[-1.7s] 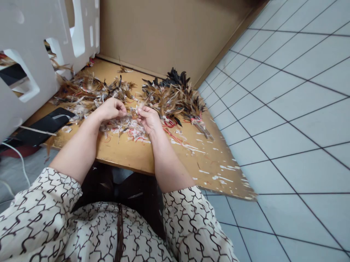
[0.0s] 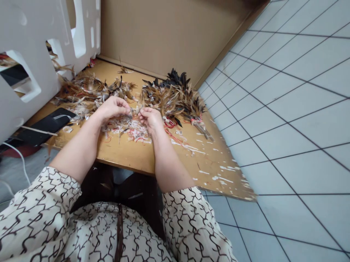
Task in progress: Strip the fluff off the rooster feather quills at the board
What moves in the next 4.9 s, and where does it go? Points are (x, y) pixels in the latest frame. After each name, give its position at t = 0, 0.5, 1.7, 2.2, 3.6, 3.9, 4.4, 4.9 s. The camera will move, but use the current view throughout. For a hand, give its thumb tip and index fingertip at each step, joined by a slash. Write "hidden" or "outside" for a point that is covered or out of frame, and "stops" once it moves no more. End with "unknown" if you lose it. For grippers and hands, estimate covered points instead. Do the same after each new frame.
slender brown feather: hidden hidden hidden hidden (141, 104) (139, 104) (134, 103) (132, 104)
left hand: (130, 112)/(128, 112) (124, 126)/(124, 126) (124, 114)/(124, 113) (125, 110)/(126, 108) (124, 122)/(123, 120) (129, 110)/(126, 107) (127, 105)/(127, 103) (126, 106)/(128, 103)
right hand: (136, 110)/(140, 112) (135, 108)/(140, 112) (135, 115)/(136, 115) (134, 118)/(132, 119) (141, 110)/(143, 112) (137, 111)/(139, 113) (130, 114)/(133, 115) (131, 114)/(134, 114)

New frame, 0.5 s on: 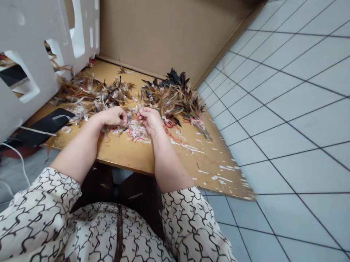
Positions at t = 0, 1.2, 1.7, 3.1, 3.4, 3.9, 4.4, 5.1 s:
slender brown feather: hidden hidden hidden (141, 104) (138, 104) (134, 103) (131, 104) (143, 102)
left hand: (123, 126)/(124, 126) (123, 114)/(123, 113) (124, 110)/(125, 108) (123, 122)/(123, 120) (129, 110)/(125, 107) (126, 105)/(126, 103) (126, 106)/(128, 103) (132, 111)/(133, 106)
right hand: (134, 108)/(140, 112) (135, 115)/(136, 115) (134, 118)/(131, 119) (140, 110)/(142, 112) (136, 111)/(138, 113) (129, 114)/(132, 115) (130, 114)/(133, 114) (140, 110)/(143, 111)

